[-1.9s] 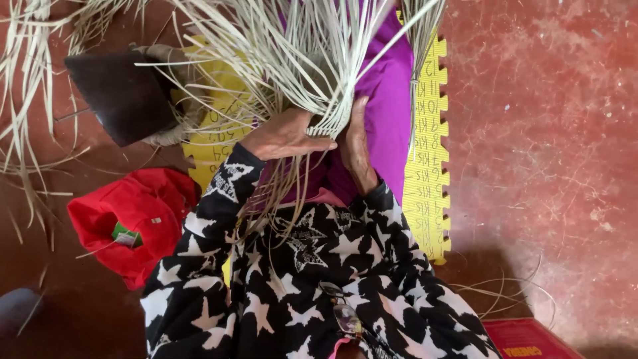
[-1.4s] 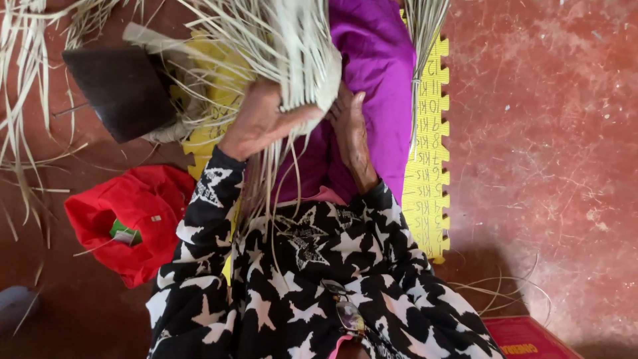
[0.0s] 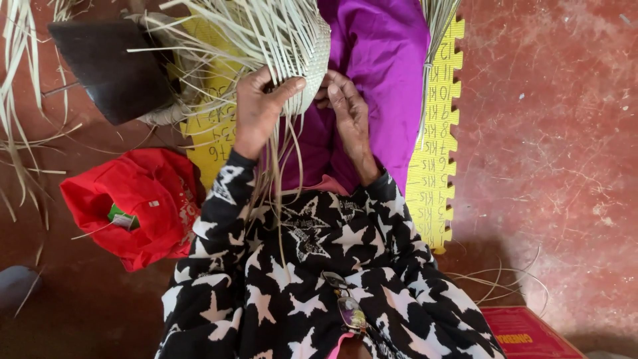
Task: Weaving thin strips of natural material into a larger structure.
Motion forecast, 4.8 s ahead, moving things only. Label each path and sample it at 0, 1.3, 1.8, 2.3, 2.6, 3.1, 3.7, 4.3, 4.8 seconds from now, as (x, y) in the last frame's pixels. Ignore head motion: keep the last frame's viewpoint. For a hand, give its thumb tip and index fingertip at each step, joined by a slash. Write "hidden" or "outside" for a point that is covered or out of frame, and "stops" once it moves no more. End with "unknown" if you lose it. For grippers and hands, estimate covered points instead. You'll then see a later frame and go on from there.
partly woven straw piece with loose strips: (297, 55) (289, 47) (288, 57) (277, 61) (280, 65) (280, 64) (277, 59) (266, 60) (266, 57)
left hand: (302, 80)/(290, 68) (289, 82)/(293, 79) (266, 67)/(269, 69) (252, 98)/(249, 96) (275, 90)/(266, 99) (270, 93)/(271, 113) (268, 89)/(258, 111) (257, 91)/(263, 104) (270, 90)/(272, 95)
right hand: (331, 89)/(326, 70) (304, 72)/(298, 64) (299, 77)/(299, 70) (293, 78)/(291, 71) (293, 79)/(292, 72) (292, 80)/(290, 72) (277, 79)/(275, 74) (291, 95)/(280, 103) (270, 106)/(270, 100)

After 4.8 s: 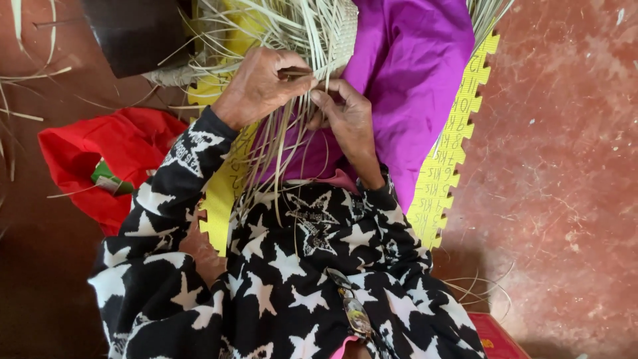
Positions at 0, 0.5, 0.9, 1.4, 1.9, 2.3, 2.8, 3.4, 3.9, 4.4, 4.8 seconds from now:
left hand: (317, 79)/(314, 83) (301, 63)/(300, 75) (305, 71)/(302, 80) (314, 79)/(306, 89) (304, 73)/(305, 76) (297, 76)/(299, 79) (312, 76)/(299, 82) (304, 70)/(298, 79) (310, 75)/(302, 82) (308, 75)/(308, 74) (304, 75)/(302, 77)
right hand: (312, 95)/(311, 88) (318, 93)/(323, 75) (312, 97)/(309, 94) (324, 68)/(318, 65) (315, 69)/(314, 57) (396, 172)/(338, 47) (325, 90)/(318, 77) (323, 91)/(316, 89) (368, 52)/(373, 31) (320, 66)/(324, 59) (389, 179)/(347, 66)

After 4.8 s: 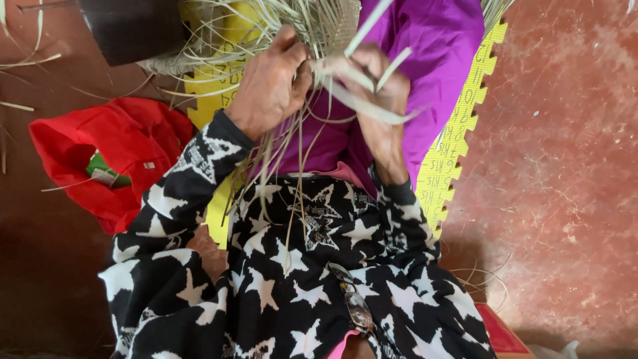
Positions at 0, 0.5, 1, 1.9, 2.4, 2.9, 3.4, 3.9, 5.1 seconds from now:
left hand: (306, 67)/(305, 69) (314, 65)/(298, 79) (316, 68)/(305, 78) (316, 65)/(316, 65) (318, 61)/(311, 70) (314, 67)/(311, 73) (314, 68)/(307, 76) (319, 67)/(310, 77) (312, 69)/(310, 74)
right hand: (396, 178)/(356, 61) (375, 91)/(362, 91) (315, 91)/(314, 84) (371, 69)/(364, 56) (338, 93)/(331, 95) (327, 94)/(323, 85) (325, 94)/(321, 85) (333, 87)/(331, 89) (374, 83)/(373, 81)

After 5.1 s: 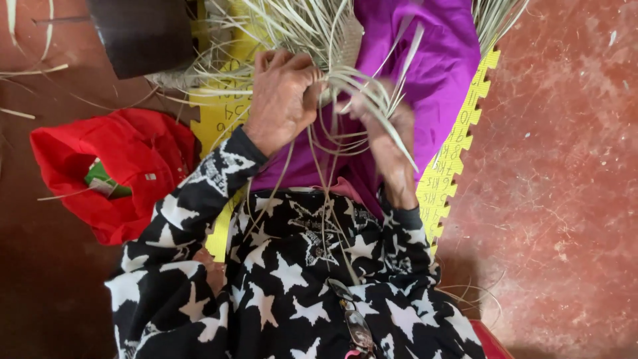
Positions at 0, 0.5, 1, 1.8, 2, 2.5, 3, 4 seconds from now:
right hand: (378, 103)/(378, 102) (338, 110)/(343, 86) (334, 103)/(333, 95) (340, 85)/(339, 76) (342, 79)/(352, 60) (346, 108)/(350, 103) (337, 108)/(334, 109) (330, 92)/(329, 79)

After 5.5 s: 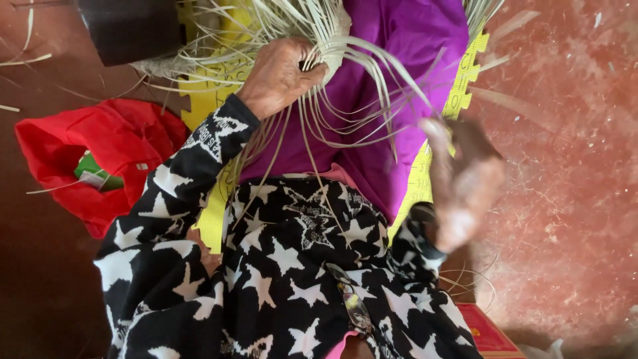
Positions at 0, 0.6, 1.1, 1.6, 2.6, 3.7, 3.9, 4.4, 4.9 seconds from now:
partly woven straw piece with loose strips: (321, 38) (330, 25) (324, 45) (319, 49) (313, 42) (315, 43) (310, 48) stops
left hand: (327, 67)/(307, 75) (331, 65)/(327, 57) (324, 11)/(289, 36) (290, 78)/(287, 73) (316, 66)/(306, 61) (320, 48)/(297, 67) (311, 46)/(282, 72) (287, 60)/(282, 69) (280, 78)/(267, 95)
right hand: (411, 124)/(435, 112) (295, 127)/(339, 72) (316, 121)/(325, 84) (313, 115)/(325, 86) (302, 116)/(318, 78) (382, 68)/(397, 53) (335, 55)/(331, 51) (315, 63)/(314, 57) (322, 67)/(317, 56)

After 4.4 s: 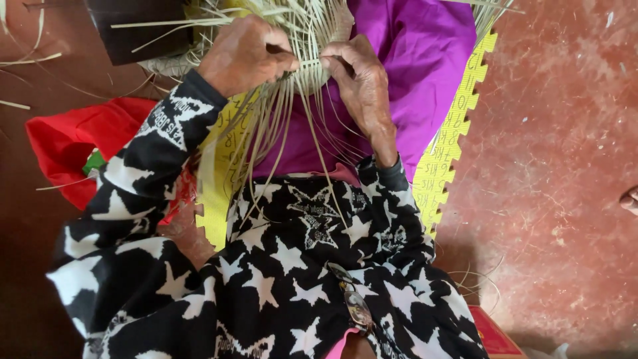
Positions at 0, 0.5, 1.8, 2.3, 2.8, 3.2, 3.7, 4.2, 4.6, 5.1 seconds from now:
left hand: (295, 58)/(290, 68) (288, 76)/(275, 93) (302, 73)/(293, 83) (300, 79)/(301, 82) (302, 69)/(292, 83) (299, 71)/(298, 81) (297, 75)/(296, 76) (299, 80)/(293, 87) (304, 73)/(286, 91) (308, 85)/(303, 93)
right hand: (324, 62)/(323, 55) (330, 65)/(326, 55) (313, 89)/(314, 88) (314, 88)/(313, 85) (309, 96)/(313, 93) (316, 90)/(312, 94) (315, 66)/(314, 52) (330, 75)/(327, 48) (317, 95)/(309, 88) (328, 68)/(331, 81)

